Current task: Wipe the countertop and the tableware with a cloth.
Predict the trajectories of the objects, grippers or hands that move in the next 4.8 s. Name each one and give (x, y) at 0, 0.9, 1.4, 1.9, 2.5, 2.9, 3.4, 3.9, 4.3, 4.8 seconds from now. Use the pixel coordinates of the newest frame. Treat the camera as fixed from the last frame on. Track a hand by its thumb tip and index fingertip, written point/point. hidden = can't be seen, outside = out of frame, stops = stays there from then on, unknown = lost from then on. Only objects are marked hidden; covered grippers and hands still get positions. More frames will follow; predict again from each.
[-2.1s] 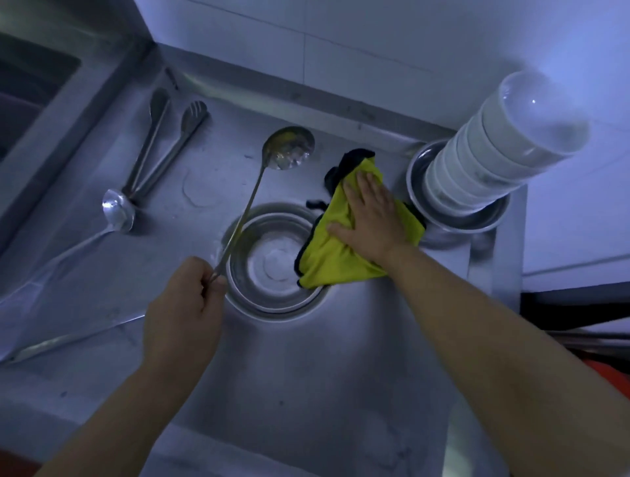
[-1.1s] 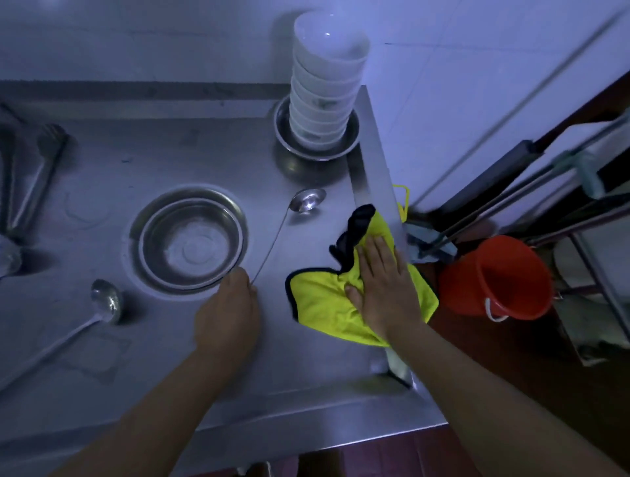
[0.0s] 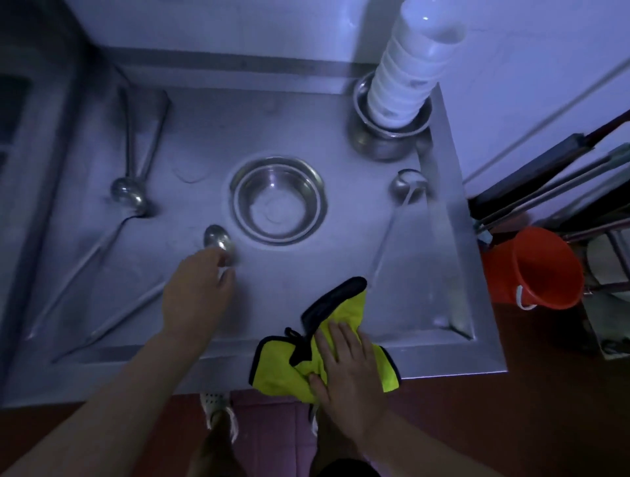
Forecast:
yellow and black cloth: (317, 349) (147, 322) (167, 277) (173, 267) (173, 267) (173, 267) (174, 270) (236, 277) (120, 310) (74, 205)
steel ladle: (89, 258) (65, 240) (80, 228) (138, 219) (318, 236) (412, 229) (425, 228) stops
steel ladle: (148, 297) (115, 244) (122, 243) (172, 231) (322, 242) (414, 233) (426, 228) stops
left hand: (225, 269)/(223, 257) (33, 297)/(37, 298) (35, 300)/(30, 280) (122, 248)/(122, 264) (286, 254)/(269, 262) (287, 213)/(283, 221) (153, 207)/(156, 209) (3, 219)/(11, 221) outside outside
right hand: (311, 380)/(318, 340) (128, 310)/(176, 267) (141, 257)/(194, 219) (179, 251)/(188, 245) (307, 199)/(304, 205) (411, 197)/(425, 191) (191, 245)/(201, 229) (201, 274)/(228, 243) (40, 346)/(80, 289) (36, 205)/(40, 169)

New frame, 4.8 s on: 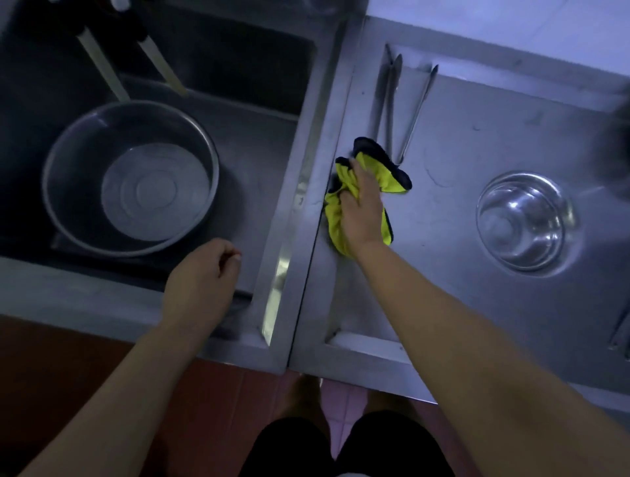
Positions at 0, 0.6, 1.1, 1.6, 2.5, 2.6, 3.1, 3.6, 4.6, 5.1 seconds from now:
yellow and black cloth: (362, 197) (318, 177) (327, 148) (373, 287) (579, 185) (592, 180) (491, 116) (524, 138) (528, 94) (398, 91)
steel tongs: (404, 113) (404, 113) (404, 113) (404, 113) (404, 113) (404, 113) (404, 119) (409, 117) (394, 98) (329, 86)
left hand: (234, 254)/(238, 257) (216, 235)/(220, 238) (234, 224)/(237, 228) (331, 206)/(333, 209) (516, 161)/(509, 169) (512, 157)/(503, 165) (416, 164)/(405, 134) (412, 176)/(408, 152) (393, 121)/(373, 134) (329, 126)/(316, 130)
right hand: (345, 194)/(351, 158) (290, 174)/(294, 150) (302, 152)/(315, 115) (371, 292)/(385, 252) (594, 186)/(591, 166) (600, 178)/(618, 150) (487, 109)/(529, 86) (550, 152)/(551, 128) (499, 93)/(552, 73) (377, 104)/(388, 69)

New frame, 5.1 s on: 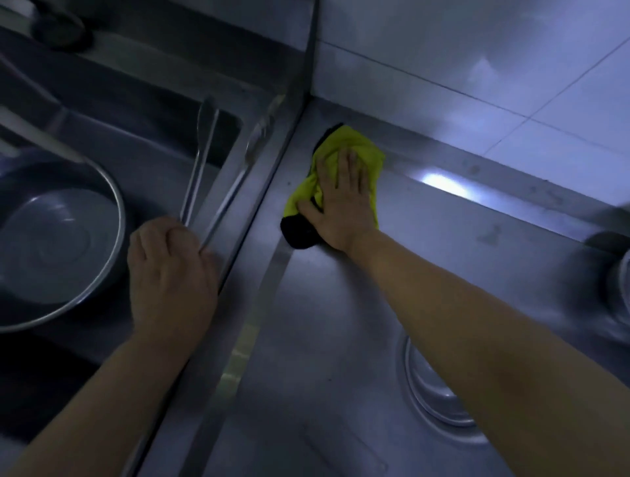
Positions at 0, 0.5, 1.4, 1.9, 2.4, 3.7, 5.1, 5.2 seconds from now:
yellow and black cloth: (335, 182) (272, 328) (342, 305) (480, 245) (374, 345) (436, 367) (509, 378) (505, 399)
steel tongs: (219, 187) (173, 211) (245, 220) (304, 279) (297, 321) (294, 337) stops
small steel bowl: (438, 386) (438, 386) (438, 386) (438, 386) (438, 386) (459, 372) stops
left hand: (194, 246)/(183, 244) (157, 274)/(152, 271) (226, 275)/(217, 278) (292, 335)/(282, 339) (276, 383)/(268, 382) (428, 394)/(411, 378) (430, 392)/(414, 391) (430, 394)/(414, 392)
right hand: (301, 198)/(322, 159) (225, 345)/(234, 293) (309, 312)/(318, 273) (443, 235)/(465, 215) (338, 360)/(348, 317) (434, 373)/(422, 338) (517, 379)/(512, 362) (517, 391)/(514, 373)

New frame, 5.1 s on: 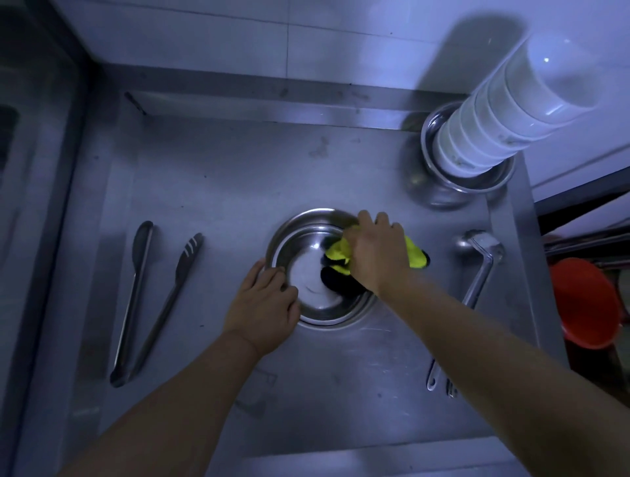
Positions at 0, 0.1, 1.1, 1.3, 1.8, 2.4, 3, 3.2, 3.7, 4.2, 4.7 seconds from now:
yellow and black cloth: (359, 261) (360, 280) (334, 322) (337, 311) (264, 274) (383, 237) (387, 240) (381, 298) (317, 395) (328, 419) (244, 429)
left hand: (292, 298)/(284, 304) (291, 299)/(283, 304) (290, 302)/(280, 305) (272, 293)/(270, 266) (216, 330)/(212, 304) (305, 321)/(292, 324) (308, 312)/(296, 318) (307, 311)/(295, 318) (281, 378)/(286, 354) (275, 427)/(269, 380) (149, 436)/(174, 414)
right hand: (364, 259)/(359, 247) (365, 268)/(364, 255) (358, 310)/(347, 298) (343, 287)/(337, 267) (258, 286)/(261, 263) (378, 269)/(362, 261) (368, 267)/(354, 241) (358, 318)/(350, 289) (334, 388)/(336, 368) (386, 406)/(405, 435) outside/(262, 450)

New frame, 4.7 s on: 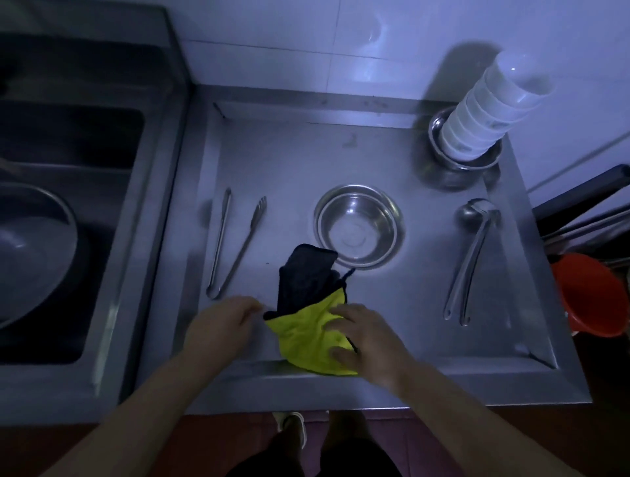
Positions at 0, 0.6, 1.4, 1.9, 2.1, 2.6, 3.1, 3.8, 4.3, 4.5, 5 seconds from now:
yellow and black cloth: (310, 315) (296, 234) (238, 211) (244, 274) (245, 270) (254, 239) (245, 240) (363, 299) (269, 328) (291, 356) (475, 367)
steel tongs: (233, 246) (229, 232) (150, 215) (244, 257) (247, 253) (250, 220) (203, 228) (243, 226) (238, 228) (232, 226) (217, 236)
left hand: (248, 312)/(261, 304) (219, 262)/(209, 269) (143, 246)/(138, 260) (232, 290)/(229, 297) (228, 284)/(232, 292) (239, 256)/(231, 258) (178, 256)/(185, 266) (220, 253)/(223, 262) (219, 255)/(214, 249) (229, 268)/(219, 251) (358, 299)/(364, 273)
right hand: (327, 355)/(323, 331) (268, 258)/(273, 227) (208, 239)/(214, 209) (287, 286)/(279, 272) (294, 288)/(283, 274) (268, 285)/(263, 263) (248, 233)/(248, 206) (346, 304)/(354, 278) (237, 359)/(243, 314) (272, 387)/(274, 351) (471, 394)/(477, 377)

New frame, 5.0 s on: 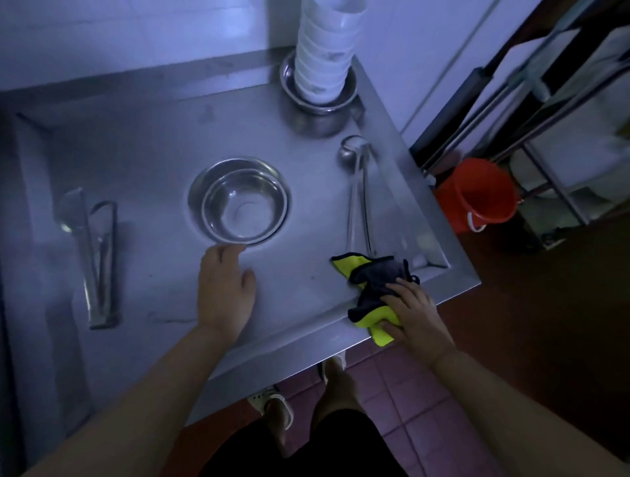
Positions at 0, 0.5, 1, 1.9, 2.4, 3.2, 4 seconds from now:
yellow and black cloth: (379, 293) (410, 260) (407, 226) (336, 195) (281, 160) (373, 207) (269, 342)
steel ladle: (354, 192) (354, 192) (311, 183) (144, 260) (150, 287) stops
steel ladle: (365, 195) (365, 195) (311, 186) (146, 260) (157, 286) stops
steel ladle: (366, 195) (366, 195) (313, 186) (148, 260) (160, 284) stops
left hand: (244, 276)/(242, 248) (389, 192)/(356, 171) (318, 174)/(318, 174) (144, 257)/(140, 260) (204, 254)/(169, 235) (271, 265)/(246, 258) (204, 453)/(178, 436)
right hand: (379, 319)/(385, 301) (417, 275)/(420, 262) (397, 240)/(395, 216) (314, 222)/(315, 193) (261, 180)/(256, 154) (347, 217)/(353, 197) (238, 386)/(232, 338)

